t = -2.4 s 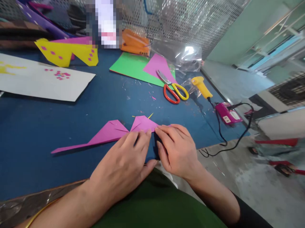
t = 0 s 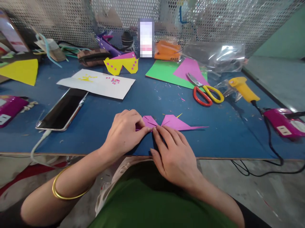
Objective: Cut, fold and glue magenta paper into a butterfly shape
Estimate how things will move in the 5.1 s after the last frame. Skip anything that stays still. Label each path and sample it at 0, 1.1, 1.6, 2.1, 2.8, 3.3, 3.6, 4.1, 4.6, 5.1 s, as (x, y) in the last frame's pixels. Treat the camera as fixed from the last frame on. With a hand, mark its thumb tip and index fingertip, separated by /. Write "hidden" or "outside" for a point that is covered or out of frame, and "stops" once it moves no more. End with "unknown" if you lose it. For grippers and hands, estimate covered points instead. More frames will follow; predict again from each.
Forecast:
left hand: (148, 126)/(142, 131) (137, 126)/(131, 132) (135, 126)/(128, 130) (121, 129)/(121, 130) (121, 147)/(120, 130) (144, 150)/(146, 130) (145, 150)/(148, 127) (175, 157)/(174, 134) (179, 157)/(175, 131) (180, 154)/(178, 130)
right hand: (153, 149)/(154, 129) (146, 150)/(145, 132) (146, 150)/(144, 132) (143, 151)/(141, 131) (145, 151)/(141, 132) (159, 147)/(157, 128) (185, 141)/(179, 126) (185, 141)/(181, 126) (189, 139)/(186, 125) (189, 141)/(185, 127)

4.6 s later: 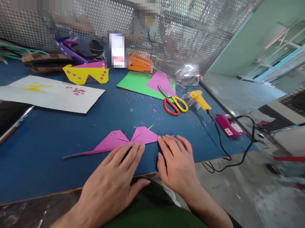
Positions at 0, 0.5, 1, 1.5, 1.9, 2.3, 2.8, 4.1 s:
yellow hot glue gun: (200, 99) (200, 99) (200, 99) (200, 99) (199, 96) (196, 96) (228, 117) (187, 144)
left hand: (150, 176)/(146, 146) (152, 170)/(149, 145) (151, 171)/(148, 143) (151, 169)/(147, 143) (151, 166)/(146, 144) (139, 145)/(142, 145) (137, 147)/(143, 146) unknown
right hand: (160, 153)/(157, 138) (160, 155)/(156, 140) (170, 152)/(164, 139) (168, 150)/(164, 138) (201, 103)/(206, 99) (195, 100)/(200, 98) (213, 123)/(208, 121) (182, 152)/(190, 156)

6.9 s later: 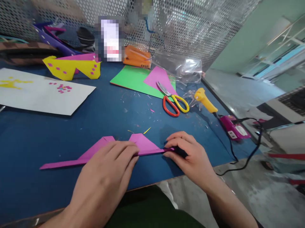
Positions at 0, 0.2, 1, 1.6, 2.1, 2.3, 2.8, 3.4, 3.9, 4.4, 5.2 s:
left hand: (136, 156)/(141, 153) (143, 150)/(146, 155) (144, 145)/(142, 153) (157, 171)/(156, 153) (157, 176)/(155, 154) (155, 176)/(153, 155) (150, 180)/(147, 157) (142, 189)/(140, 159) (145, 188)/(145, 158) (135, 179)/(143, 157) (140, 179)/(147, 156)
right hand: (165, 150)/(165, 150) (164, 148)/(163, 152) (163, 146)/(164, 150) (167, 144)/(165, 148) (168, 165)/(160, 151) (170, 165)/(161, 151) (172, 164)/(162, 151) (171, 164)/(160, 152) (170, 164)/(159, 152) (175, 157)/(166, 150) (163, 169)/(160, 153)

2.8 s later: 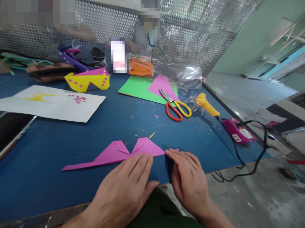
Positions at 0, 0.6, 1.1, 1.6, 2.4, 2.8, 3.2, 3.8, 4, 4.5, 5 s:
left hand: (158, 180)/(153, 160) (151, 189)/(148, 161) (153, 189)/(152, 160) (143, 181)/(150, 159) (148, 181)/(153, 158) (152, 185)/(153, 159) (154, 190)/(154, 159) (152, 187)/(154, 158) (149, 185)/(154, 159) (137, 178)/(144, 159) (130, 156)/(131, 161)
right hand: (177, 167)/(167, 154) (177, 167)/(166, 155) (176, 166)/(165, 155) (180, 159)/(171, 152) (170, 171)/(165, 155) (169, 172)/(164, 156) (167, 173)/(163, 157) (168, 173)/(166, 156) (166, 181)/(162, 160) (147, 186)/(146, 159) (145, 183)/(142, 161)

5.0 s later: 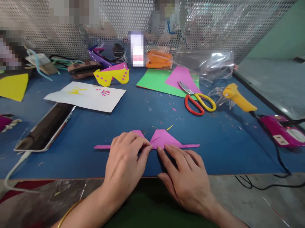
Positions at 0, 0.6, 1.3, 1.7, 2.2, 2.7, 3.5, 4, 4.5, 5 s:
yellow hot glue gun: (238, 97) (238, 97) (238, 97) (238, 97) (238, 97) (238, 97) (238, 97) (230, 92) (216, 107) (191, 133)
left hand: (148, 143)/(149, 148) (147, 147)/(149, 151) (144, 165)/(149, 149) (128, 144)/(127, 148) (128, 144)/(121, 150) (120, 143)/(115, 149) (149, 174)/(149, 150) (149, 172)/(147, 148) (144, 165)/(142, 147) (139, 150)/(143, 148)
right hand: (161, 169)/(159, 149) (163, 168)/(159, 150) (154, 168)/(150, 151) (153, 167)/(150, 150) (153, 167)/(150, 150) (152, 168)/(148, 151) (171, 165)/(161, 147) (229, 101)/(233, 97) unknown

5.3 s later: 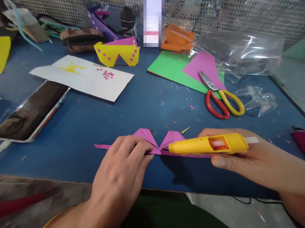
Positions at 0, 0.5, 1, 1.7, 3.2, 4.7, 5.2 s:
yellow hot glue gun: (210, 145) (203, 142) (208, 143) (204, 149) (226, 166) (278, 90) outside
left hand: (149, 152)/(153, 152) (149, 151)/(153, 152) (151, 151)/(153, 154) (150, 152)/(154, 155) (151, 150)/(151, 154) (156, 177)/(158, 155) (154, 175)/(157, 156)
right hand: (201, 158)/(196, 153) (197, 153)/(191, 148) (199, 155)/(199, 150) (194, 162)/(204, 160) (210, 179)/(209, 166) (265, 99)/(269, 98) (227, 168)/(217, 156)

